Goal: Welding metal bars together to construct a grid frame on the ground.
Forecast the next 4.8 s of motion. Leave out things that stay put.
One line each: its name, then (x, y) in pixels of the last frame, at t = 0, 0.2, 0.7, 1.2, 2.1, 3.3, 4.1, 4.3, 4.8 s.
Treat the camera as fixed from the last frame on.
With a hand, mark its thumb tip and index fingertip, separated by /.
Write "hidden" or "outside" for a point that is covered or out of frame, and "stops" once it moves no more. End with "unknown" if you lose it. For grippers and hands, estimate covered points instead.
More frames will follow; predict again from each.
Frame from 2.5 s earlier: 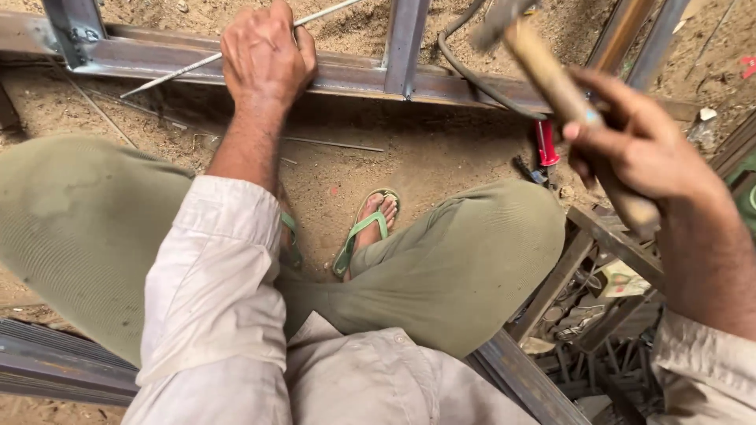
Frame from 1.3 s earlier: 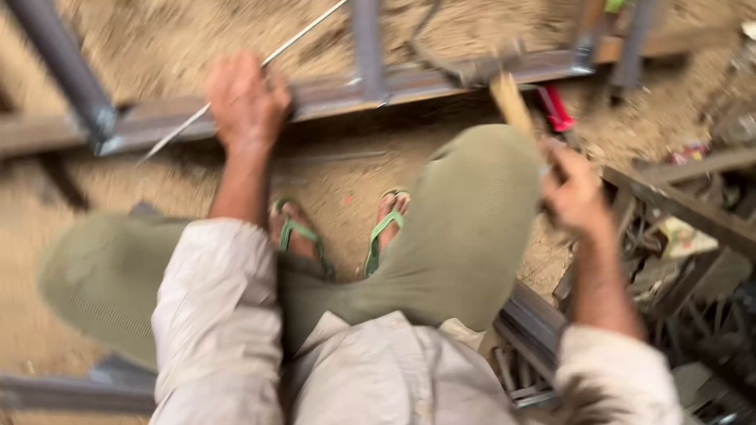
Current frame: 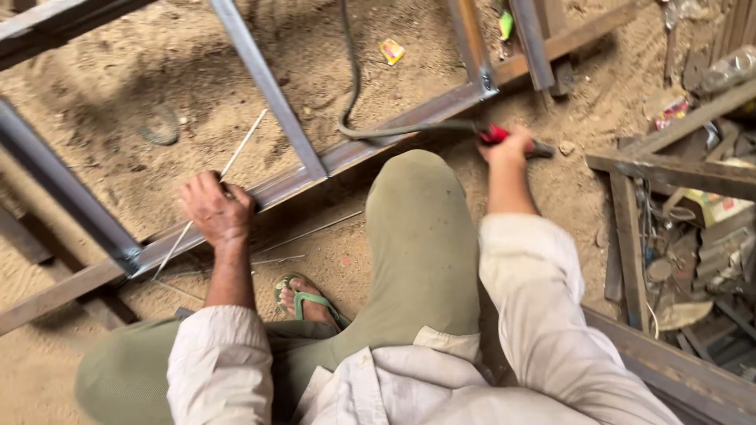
thin welding electrode rod: (213, 189) (205, 192) (185, 129) (164, 104) (164, 115) (163, 97) (395, 107) (447, 109) (570, 114)
red-handled electrode holder with blue lever: (510, 139) (538, 151) (610, 38) (398, 71) (410, 75) (416, 77) (720, 314) outside (672, 241)
left hand: (227, 186)/(214, 179) (223, 182)/(211, 178) (204, 118)/(204, 130) (166, 109)/(164, 111) (152, 118)/(160, 96) (157, 111)/(158, 100) (283, 214)/(242, 162) (283, 230)/(259, 190) (275, 223)/(267, 195)
right hand: (511, 121)/(504, 126) (542, 140)/(531, 150) (605, 88)/(587, 64) (386, 141)/(350, 77) (406, 139)/(394, 36) (373, 119)/(414, 58) unknown

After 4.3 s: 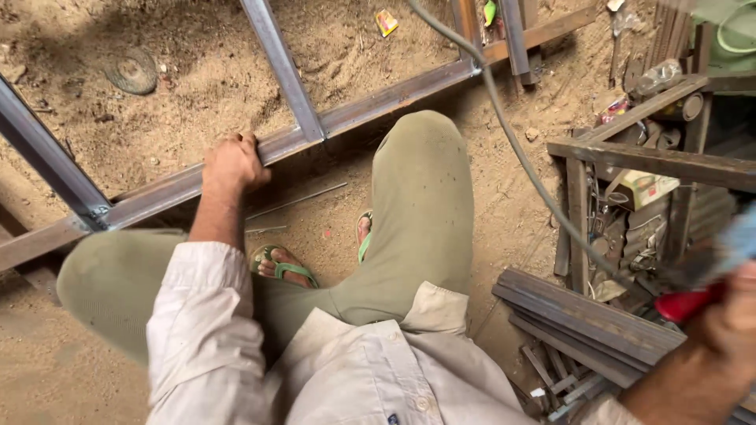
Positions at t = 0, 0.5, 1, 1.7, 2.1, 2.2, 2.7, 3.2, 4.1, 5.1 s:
thin welding electrode rod: (462, 40) (560, 58) (543, 47) (550, 48) (541, 49) (539, 50) (528, 54) (556, 56) (611, 79) (564, 81)
red-handled electrode holder with blue lever: (715, 281) (629, 172) (614, 149) (621, 149) (609, 151) (608, 151) (592, 152) (617, 156) (595, 167) (554, 150)
right hand: (745, 259)/(710, 263) (645, 187)/(621, 192) (619, 166)/(601, 173) (629, 161)/(605, 169) (616, 167)/(597, 176) (613, 167)/(594, 173) (601, 171)/(590, 164) (617, 176)/(592, 184) (570, 181)/(584, 175) (528, 174)/(547, 172)

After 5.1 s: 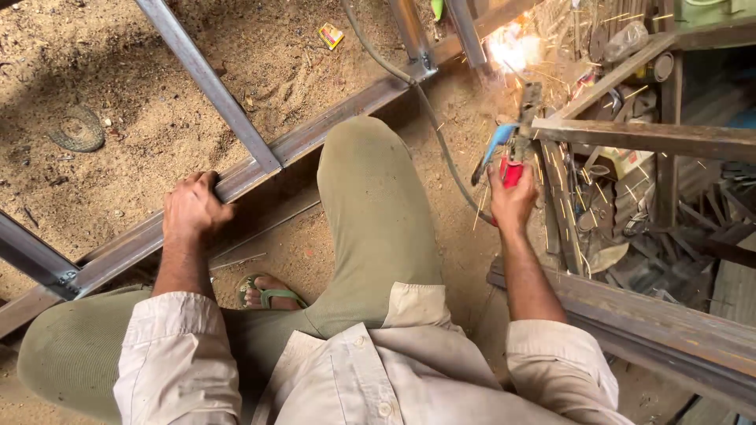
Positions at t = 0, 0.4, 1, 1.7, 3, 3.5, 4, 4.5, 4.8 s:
thin welding electrode rod: (516, 73) (552, 77) (467, 92) (478, 92) (474, 89) (473, 79) (465, 87) (474, 91) (471, 91)
red-handled electrode holder with blue lever: (516, 144) (555, 184) (516, 200) (517, 195) (518, 195) (513, 192) stops
right hand: (494, 171)/(513, 167) (549, 198)/(543, 194) (528, 224)/(504, 224) (528, 216)/(504, 217) (528, 210)/(503, 210) (531, 213)/(508, 215) (521, 214)/(497, 213) (520, 213)/(498, 212) (520, 213)/(495, 206)

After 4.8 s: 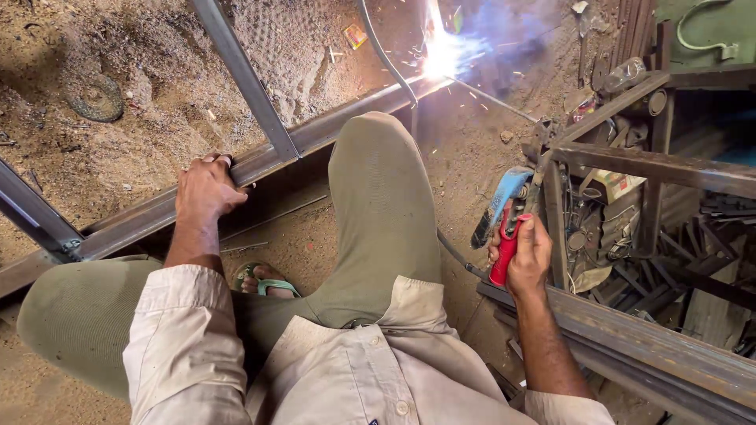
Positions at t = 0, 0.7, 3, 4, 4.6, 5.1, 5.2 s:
thin welding electrode rod: (495, 100) (495, 101) hidden hidden (126, 153) (156, 150) (155, 150)
red-handled electrode holder with blue lever: (521, 201) (522, 202) (402, 347) (277, 384) (61, 284) (95, 267) (94, 266)
left hand: (247, 197)/(227, 160) (246, 198)/(227, 161) (251, 195)/(236, 166) outside outside outside outside
right hand: (531, 219)/(506, 212) (532, 221)/(508, 213) (434, 333)/(397, 341) outside/(275, 372) (35, 350)/(47, 319) (69, 319)/(82, 300) (68, 316)/(81, 304)

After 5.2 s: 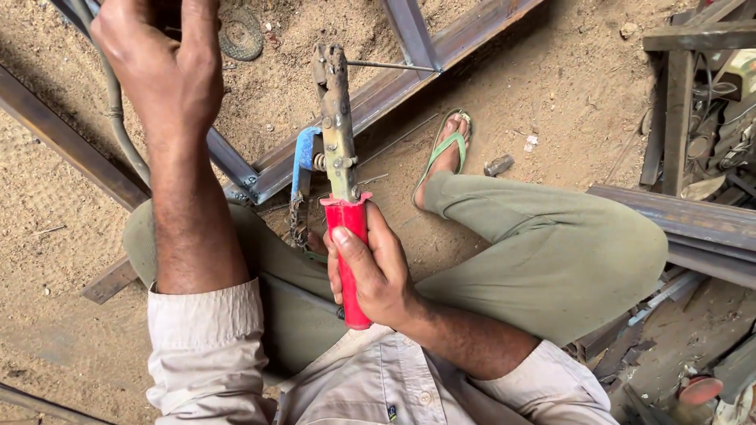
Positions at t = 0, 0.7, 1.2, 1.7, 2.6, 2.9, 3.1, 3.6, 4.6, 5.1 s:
left hand: outside outside outside/(187, 8) outside/(185, 12) outside/(185, 22) outside/(190, 26) outside/(192, 29) outside/(186, 21) outside/(184, 15) outside/(179, 7)
right hand: (340, 232)/(333, 225) (342, 226)/(335, 224) (345, 224)/(333, 202) (346, 226)/(334, 205) (347, 223)/(334, 197) (348, 223)/(335, 202) (348, 222)/(334, 201) (346, 221)/(333, 206) (344, 222)/(332, 201) (345, 221)/(333, 209)

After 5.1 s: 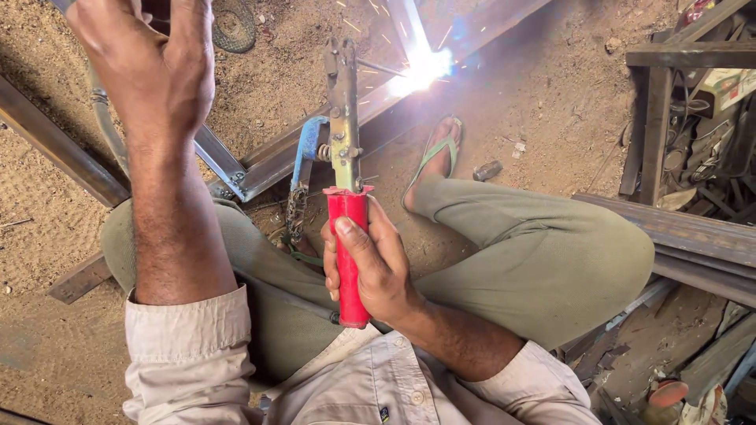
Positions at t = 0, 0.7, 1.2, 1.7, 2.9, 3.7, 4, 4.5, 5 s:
thin welding electrode rod: (380, 68) (380, 71) (373, 71) (372, 69) (364, 87) (354, 120) (362, 135) (356, 138) (350, 142)
red-handled electrode holder with blue lever: (346, 183) (345, 185) (339, 184) (335, 180) (346, 200) (346, 221) (354, 234) (342, 237) (340, 238)
small dark welding glass: (156, 14) (161, 14) (157, 15) (154, 15) (148, 3) outside outside (65, 36) (61, 38)
left hand: outside outside outside/(185, 11) outside/(180, 8) outside outside outside outside outside/(114, 5)
right hand: (344, 223)/(331, 210) (342, 223)/(329, 212) (336, 222)/(326, 225) (333, 217)/(324, 219) (355, 235)/(344, 220) (362, 265)/(365, 241) (368, 272)/(369, 251) (357, 276)/(362, 250) (353, 274)/(360, 250)

